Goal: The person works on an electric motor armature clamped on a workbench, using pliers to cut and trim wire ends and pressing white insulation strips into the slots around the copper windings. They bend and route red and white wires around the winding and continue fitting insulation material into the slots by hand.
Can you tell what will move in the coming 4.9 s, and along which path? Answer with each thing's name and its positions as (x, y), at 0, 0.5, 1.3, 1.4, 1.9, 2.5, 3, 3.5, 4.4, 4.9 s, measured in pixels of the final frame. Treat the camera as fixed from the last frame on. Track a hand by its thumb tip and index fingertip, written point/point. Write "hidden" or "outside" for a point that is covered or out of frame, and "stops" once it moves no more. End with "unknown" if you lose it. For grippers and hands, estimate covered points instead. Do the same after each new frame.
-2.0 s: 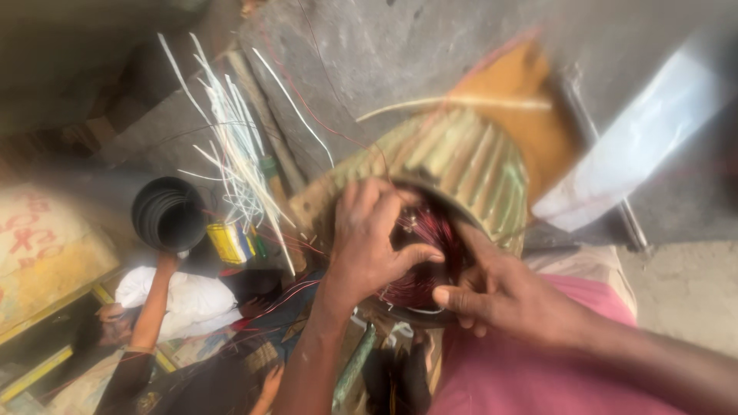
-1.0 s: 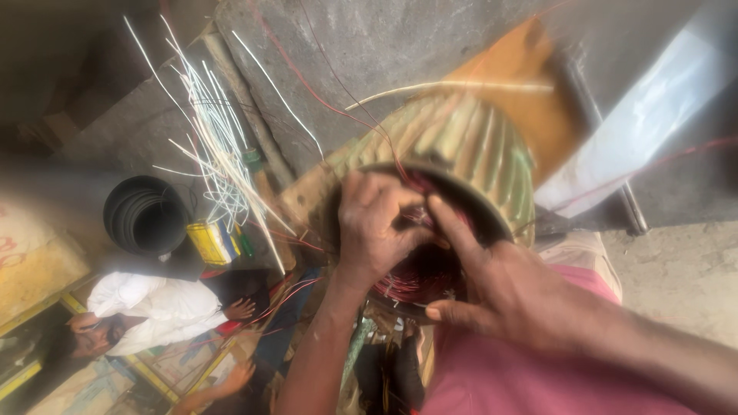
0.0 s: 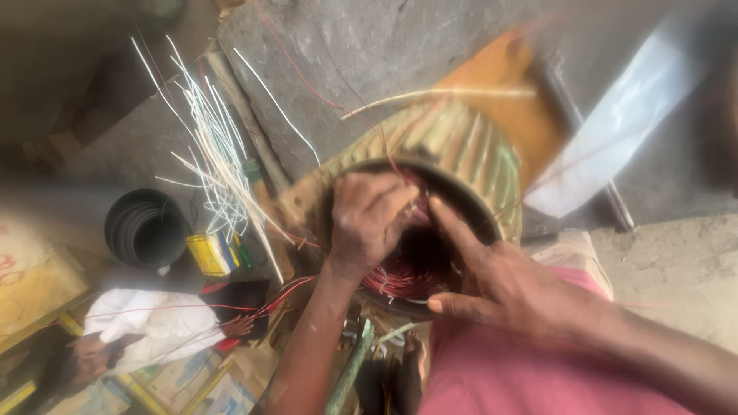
thin copper wire strands: (389, 157) (388, 159) (378, 159) (372, 156) (383, 141) (394, 216) (484, 135) (509, 95) (374, 226) (355, 300)
left hand: (421, 208)/(414, 188) (417, 208)/(409, 191) (375, 206)/(373, 179) (382, 190)/(377, 174) (404, 169)/(402, 168) (527, 266)/(470, 227) (578, 218)/(539, 179) (613, 168)/(566, 125) (388, 276)/(380, 257) (375, 299)/(358, 293)
right hand: (434, 303)/(441, 203) (442, 311)/(447, 208) (536, 256)/(538, 211) (565, 230)/(575, 202) (443, 195)/(439, 180) (485, 151)/(454, 139) (558, 44)/(593, 54) (545, 71)/(563, 75) (513, 119)/(510, 134) (478, 165)/(483, 168)

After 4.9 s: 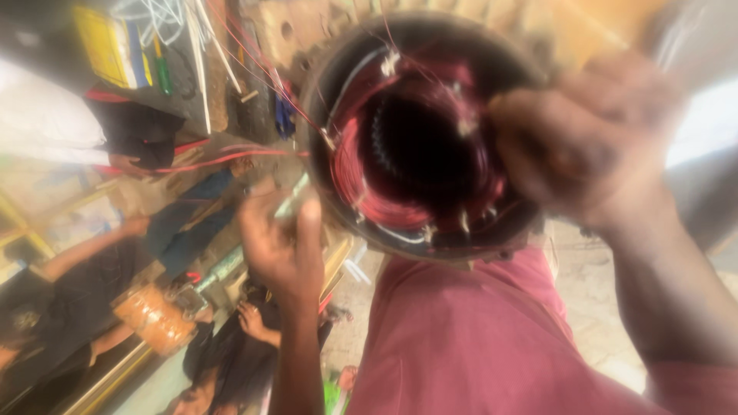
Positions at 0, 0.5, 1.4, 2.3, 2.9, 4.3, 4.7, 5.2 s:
thin copper wire strands: (288, 196) (302, 181) (318, 190) (329, 184) (348, 169) (410, 136) (385, 145) (336, 161)
left hand: (312, 204)/(294, 189) (322, 198)/(322, 193) (326, 202)/(323, 197) (333, 196)/(329, 192) (343, 186)/(347, 183) (388, 163)/(401, 166) (372, 161)/(372, 155) (339, 168)/(322, 158)
right hand: (512, 109)/(516, 116) (498, 94)/(502, 109) (493, 99)/(497, 109) (495, 81)/(501, 97) (536, 54)/(530, 87) (669, 3)/outside (583, 14)/(564, 12) (489, 58)/(481, 52)

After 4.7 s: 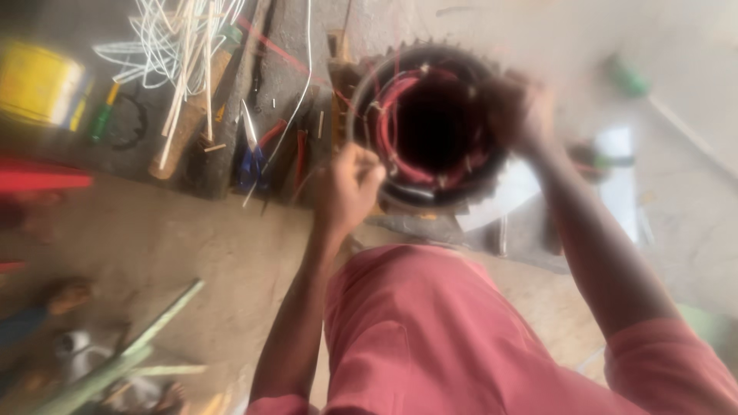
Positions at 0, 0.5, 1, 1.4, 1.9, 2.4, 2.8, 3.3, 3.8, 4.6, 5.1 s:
thin copper wire strands: (386, 150) (332, 175) (327, 172) (368, 156) (364, 147) (456, 178) (514, 149) (489, 118) (521, 180) (470, 140) (462, 166)
left hand: (374, 164)/(373, 161) (334, 181)/(322, 171) (329, 176)/(324, 173) (363, 161)/(357, 158) (364, 152)/(372, 156) (458, 186)/(452, 185) (509, 161)/(500, 159) (484, 129)/(483, 122) (521, 189)/(514, 187) (489, 103)/(492, 112) (469, 163)/(472, 155)
right hand: (486, 91)/(478, 89) (447, 105)/(444, 101) (434, 99)/(433, 94) (452, 91)/(453, 91) (569, 77)/(584, 84) (576, 236)/(572, 224) (583, 191)/(591, 159) (472, 101)/(474, 80) (453, 186)/(460, 172) (429, 162)/(453, 141) (452, 157)/(460, 152)

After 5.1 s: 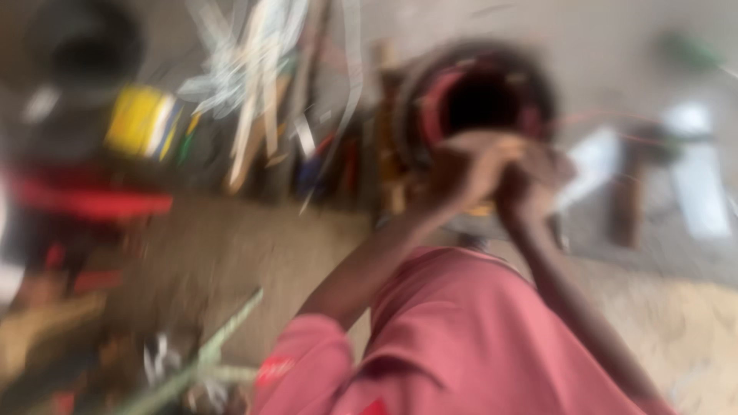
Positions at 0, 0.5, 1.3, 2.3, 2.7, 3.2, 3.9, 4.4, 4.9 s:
red-handled pliers: (341, 156) (338, 156) (334, 157) (261, 102) (375, 225) (561, 244) (492, 213) (491, 201) (482, 202)
thin copper wire strands: (519, 156) (573, 136) (619, 143) (598, 141) (573, 146) (537, 154) (495, 150) (488, 154) (485, 158)
left hand: (526, 149)/(529, 141) (378, 119)/(379, 102) (341, 125)/(330, 123) (293, 99)/(287, 103) (372, 230)/(393, 211) (529, 156)/(530, 128) (477, 131)/(482, 128) (473, 142)/(475, 139) (465, 145)/(470, 140)
right hand: (507, 149)/(515, 143) (528, 147)/(523, 151) (558, 141)/(548, 139) (542, 139)/(557, 124) (469, 288)/(474, 263) (546, 290)/(528, 277) (500, 261)/(460, 254) (487, 242)/(454, 242) (476, 241)/(449, 229)

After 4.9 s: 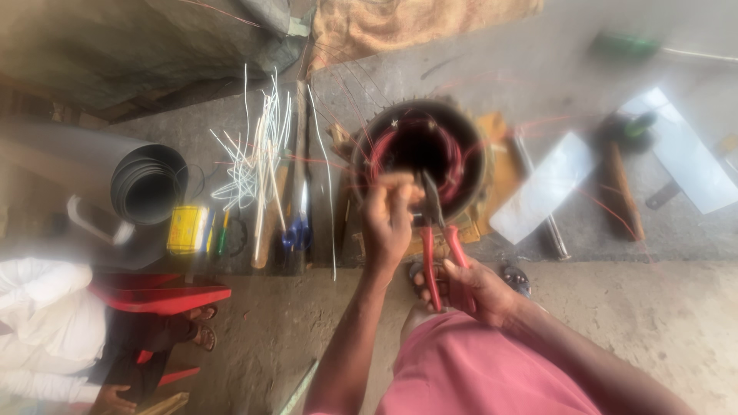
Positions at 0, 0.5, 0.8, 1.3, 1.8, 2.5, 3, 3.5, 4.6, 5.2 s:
red-handled pliers: (436, 228) (445, 230) (443, 227) (506, 268) (580, 189) (576, 195) stops
thin copper wire strands: (427, 191) (440, 193) (421, 193) (325, 238) (395, 255) (516, 303) (522, 259) (437, 256) hidden (428, 309)
left hand: (406, 186)/(411, 180) (425, 187)/(430, 185) (403, 189)/(404, 184) (349, 259)/(349, 252) (403, 285)/(405, 271) (515, 338)/(518, 325) (493, 265)/(495, 260) (424, 252)/(433, 246) (417, 260)/(417, 248) (429, 305)/(442, 297)
right hand: (447, 264)/(427, 258) (425, 286)/(425, 273) (431, 276)/(430, 271) (535, 308)/(501, 281) (559, 225)/(565, 209) (529, 267)/(505, 269) (513, 234)/(499, 239) (465, 270)/(463, 271) (423, 275)/(413, 253) (421, 320)/(409, 296)

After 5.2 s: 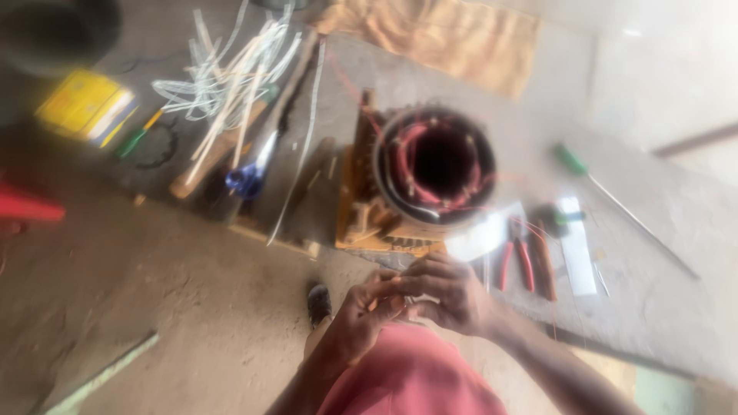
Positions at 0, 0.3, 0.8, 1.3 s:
thin copper wire strands: (408, 302) (405, 288) (414, 291) (433, 294)
left hand: (407, 299)/(419, 295) (414, 309)/(409, 289) (422, 317)/(427, 308) (450, 309)/(446, 284)
right hand: (404, 310)/(396, 283) (411, 296)/(409, 285) (420, 304)/(424, 279) (452, 299)/(441, 257)

